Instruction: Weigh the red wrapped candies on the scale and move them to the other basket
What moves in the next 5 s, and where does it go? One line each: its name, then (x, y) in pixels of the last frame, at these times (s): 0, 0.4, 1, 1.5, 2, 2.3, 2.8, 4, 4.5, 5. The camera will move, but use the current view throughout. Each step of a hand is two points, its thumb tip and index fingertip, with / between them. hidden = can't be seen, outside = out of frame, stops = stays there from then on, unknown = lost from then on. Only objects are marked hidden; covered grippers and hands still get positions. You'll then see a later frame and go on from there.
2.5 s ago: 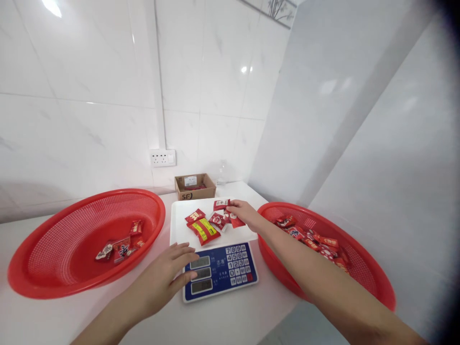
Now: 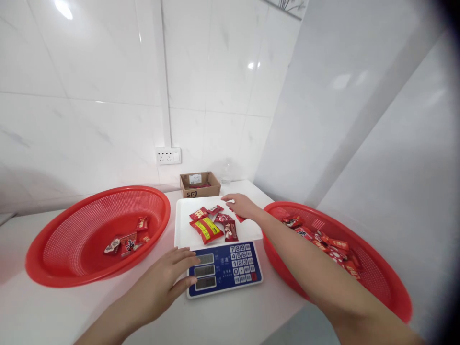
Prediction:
red and yellow candy packet: (207, 229) (207, 229) (207, 229) (196, 221) (193, 222) hidden hidden (198, 229) stops
flat red wrapped candy: (238, 214) (288, 226) hidden hidden hidden hidden hidden hidden hidden hidden
left hand: (194, 279)/(203, 263) (191, 287)/(200, 269) (245, 239)/(238, 218) (224, 240)/(230, 217) (230, 236)/(225, 212) (224, 236)/(221, 211) (226, 233)/(225, 213) (154, 234)/(160, 217) (161, 243)/(168, 227) unknown
right hand: (227, 203)/(220, 201) (288, 228)/(282, 219) (289, 264)/(284, 249) (289, 268)/(285, 252) stops

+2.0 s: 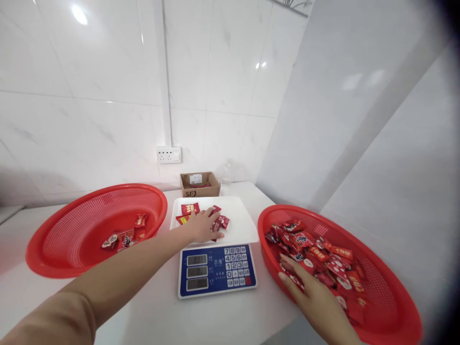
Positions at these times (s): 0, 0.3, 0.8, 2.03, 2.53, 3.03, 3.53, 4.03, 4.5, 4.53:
red and yellow candy packet: (183, 220) hidden hidden (190, 228) stops
red candy with gold lettering: (190, 209) (190, 209) (190, 209) (190, 209) (190, 209) (190, 209) (190, 209) (190, 209) (202, 211) (203, 211)
left hand: (225, 237)/(221, 213) (218, 237)/(218, 211) (221, 234)/(221, 213) (148, 231)/(156, 215) (154, 240)/(162, 224) unknown

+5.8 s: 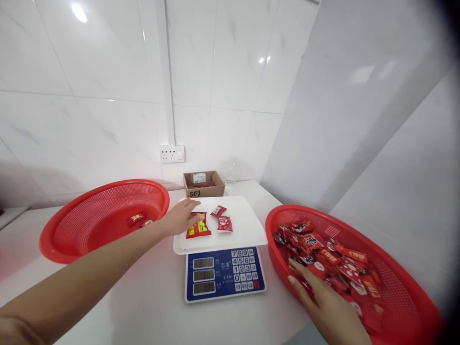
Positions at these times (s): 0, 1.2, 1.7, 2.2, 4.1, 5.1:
red and yellow candy packet: (198, 226) (207, 234) (161, 237) (113, 239) stops
small red and white candies: (223, 219) (220, 220) (161, 199) hidden (143, 226) (143, 226)
pair of red wrapped candies: hidden hidden hidden hidden (316, 223) (273, 219)
left hand: (201, 214)/(199, 204) (225, 227)/(221, 214) (170, 198)/(162, 194) unknown
right hand: (293, 277)/(289, 263) (293, 277)/(288, 262) (293, 277)/(289, 264) (299, 269)/(289, 251) (301, 224)/(304, 222) (263, 212)/(265, 211)

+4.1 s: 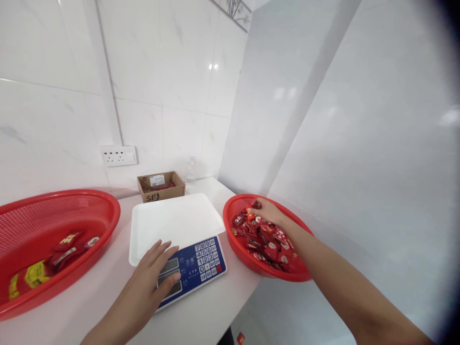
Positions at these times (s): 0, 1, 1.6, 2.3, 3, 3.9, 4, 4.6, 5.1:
pair of red wrapped candies: (255, 206) (223, 208) (181, 225) stops
red candy packet with black lettering: hidden hidden hidden (250, 225) (175, 244) (170, 230) stops
red candy packet with black lettering: hidden hidden hidden hidden hidden hidden hidden (249, 229) (219, 205)
left hand: (174, 270)/(177, 249) (177, 273)/(181, 251) (168, 269)/(171, 246) (175, 275)/(179, 252) (167, 282)/(172, 257) (170, 279)/(174, 256) (173, 279)/(176, 256) (172, 281)/(176, 257) (173, 285)/(179, 259)
right hand: (248, 210)/(250, 208) (219, 205)/(221, 204) (201, 212)/(197, 203) (249, 231)/(244, 227) (182, 252)/(174, 235) unknown

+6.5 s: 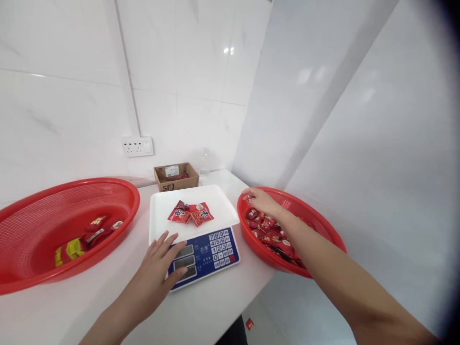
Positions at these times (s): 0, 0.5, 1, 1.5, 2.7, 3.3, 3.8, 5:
red basket full of candies: (290, 232) (290, 232) (290, 232) (290, 232) (290, 232) (290, 232) (299, 237) (302, 237)
small dark red candies: hidden hidden (253, 221) (262, 205) (209, 201) (208, 205) stops
left hand: (183, 265)/(187, 244) (187, 264)/(191, 244) (189, 265)/(193, 245) (187, 265)/(192, 244) (181, 269)/(187, 246) (163, 275)/(168, 251) (157, 293)/(162, 266) (162, 290)/(168, 263)
right hand: (250, 202)/(241, 195) (256, 222)/(258, 214) (252, 221)/(253, 217) (261, 209)/(263, 211) (213, 209)/(221, 208) (250, 216)/(252, 221) (267, 249)/(261, 242) (267, 250)/(261, 243)

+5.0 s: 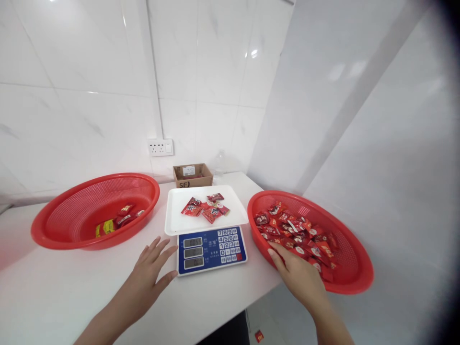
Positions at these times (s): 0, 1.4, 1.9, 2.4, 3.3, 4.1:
red plastic basket: hidden hidden (59, 206) (66, 221) (106, 211) (106, 211)
red candy packet with black lettering: (191, 209) (191, 209) (191, 209) (191, 209) (183, 203) (144, 209)
left hand: (172, 269)/(178, 248) (224, 212)/(223, 201) (165, 198)/(164, 184) (125, 214)/(119, 207) (183, 208)/(189, 202) (185, 199)/(194, 197)

